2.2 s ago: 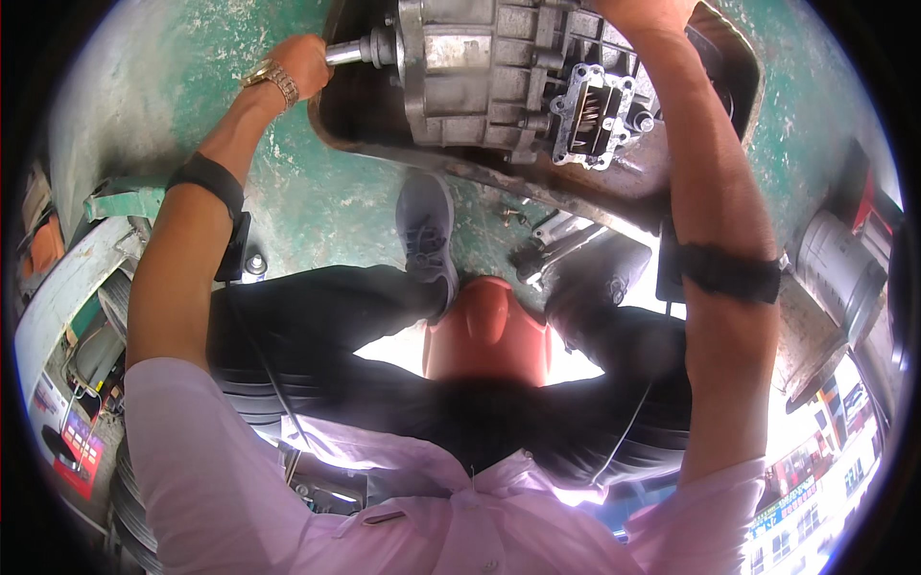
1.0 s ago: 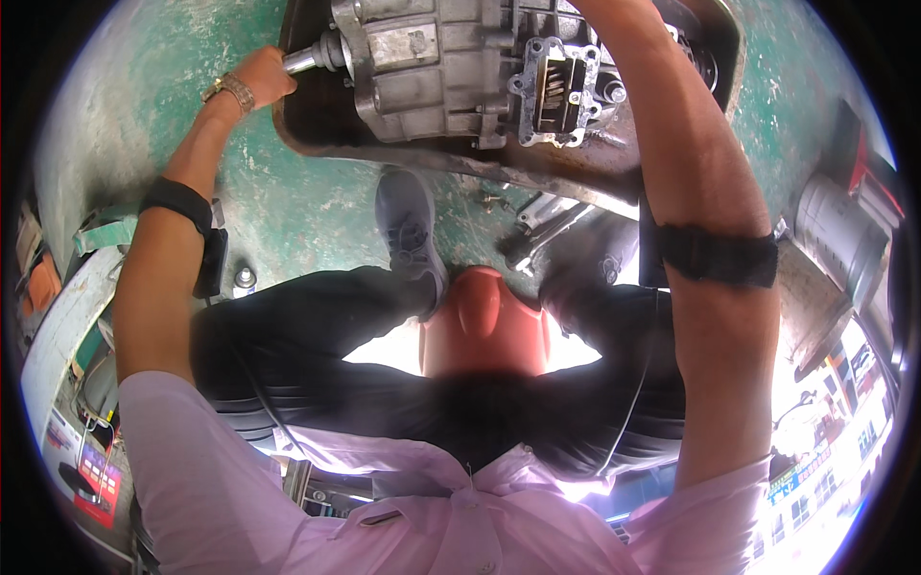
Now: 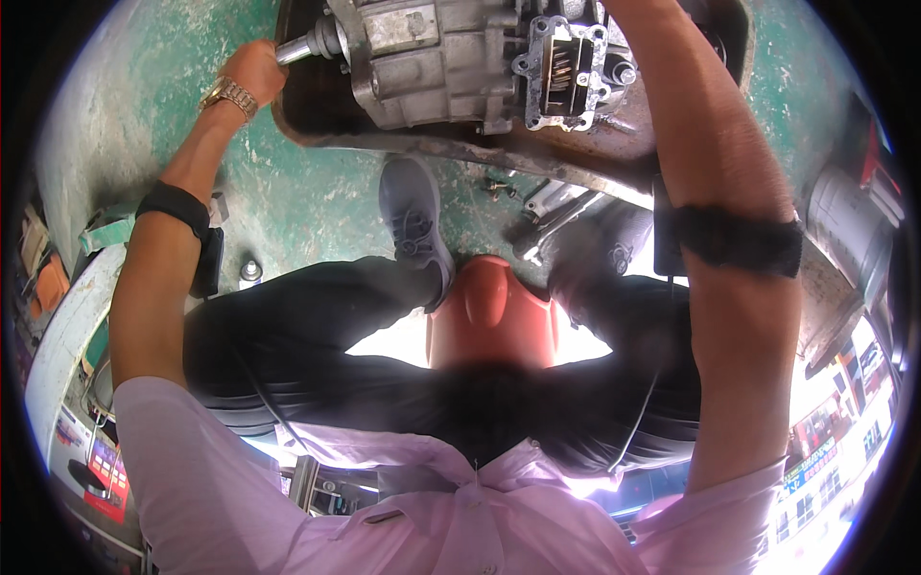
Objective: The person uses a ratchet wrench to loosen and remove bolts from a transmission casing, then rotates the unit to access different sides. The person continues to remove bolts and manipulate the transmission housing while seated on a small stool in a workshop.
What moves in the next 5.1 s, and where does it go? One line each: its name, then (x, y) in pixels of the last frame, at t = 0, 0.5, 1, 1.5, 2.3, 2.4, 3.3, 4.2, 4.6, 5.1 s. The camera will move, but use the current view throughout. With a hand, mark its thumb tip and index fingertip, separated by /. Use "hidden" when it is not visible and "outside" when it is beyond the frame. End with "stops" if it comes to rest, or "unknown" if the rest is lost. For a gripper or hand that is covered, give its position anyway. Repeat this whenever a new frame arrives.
steel transmission input shaft: (294, 50) (296, 52) (294, 50) (295, 51) (293, 55) (293, 54) (281, 67) (281, 73) (285, 74) (288, 66)
left hand: (278, 66)/(277, 55) (285, 70)/(277, 54) (277, 66)/(273, 55) (284, 66)/(280, 58) (285, 69)/(272, 65) (281, 65)/(274, 61) (272, 75)/(272, 58) (274, 89)/(261, 67) (272, 88)/(267, 80) (278, 82)/(270, 67)

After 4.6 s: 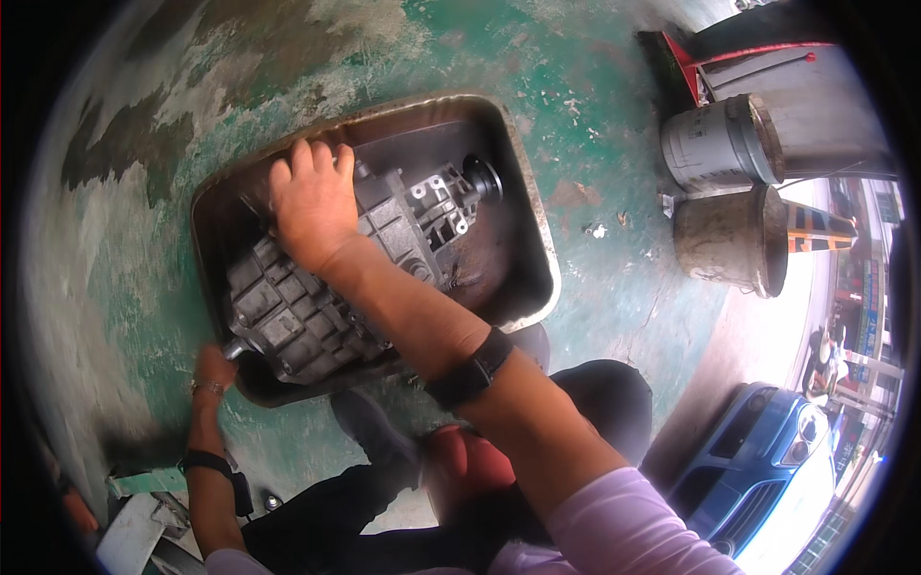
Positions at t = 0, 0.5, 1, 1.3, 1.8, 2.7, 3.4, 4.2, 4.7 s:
steel transmission input shaft: (233, 349) (232, 347) (237, 345) (234, 345) (238, 343) (260, 331) (254, 332) (261, 329) (248, 335)
left hand: (229, 363)/(222, 357) (231, 361)/(221, 351) (232, 364)/(227, 351) (230, 356)/(219, 350) (235, 359)/(226, 351) (244, 355)/(247, 352) (240, 348)/(236, 343) (246, 352)/(248, 350) (243, 359)/(231, 350)
right hand: (285, 198)/(288, 169) (284, 214)/(295, 167) (284, 209)/(299, 160) (284, 200)/(308, 153) (282, 207)/(301, 159) (302, 215)/(307, 152) (310, 203)/(318, 139) stops

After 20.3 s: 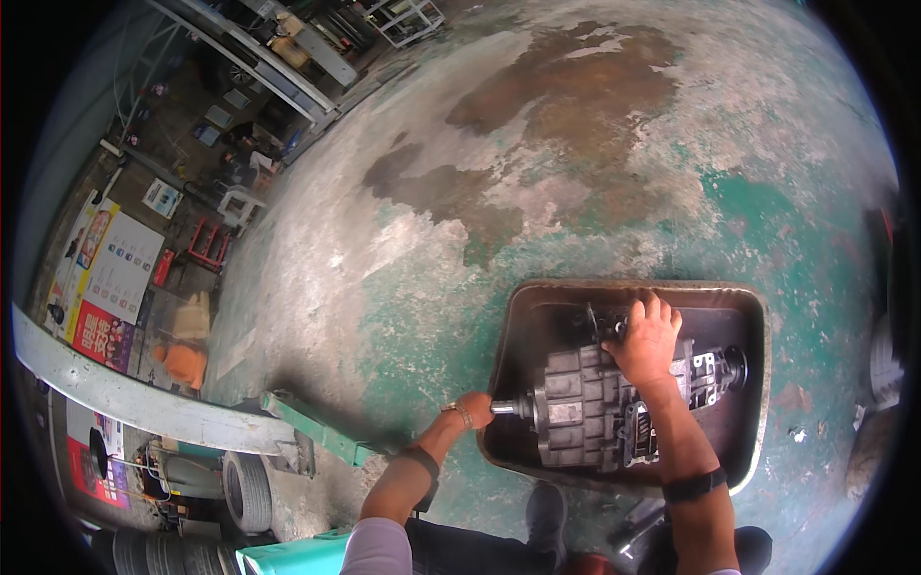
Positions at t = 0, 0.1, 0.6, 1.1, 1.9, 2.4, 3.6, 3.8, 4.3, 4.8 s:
left hand: (488, 412)/(485, 412) (488, 412)/(485, 412) (486, 414)/(483, 406) (479, 414)/(478, 410) (484, 409)/(482, 400) (483, 408)/(481, 400) (488, 405)/(484, 392) (485, 406)/(483, 397) stops

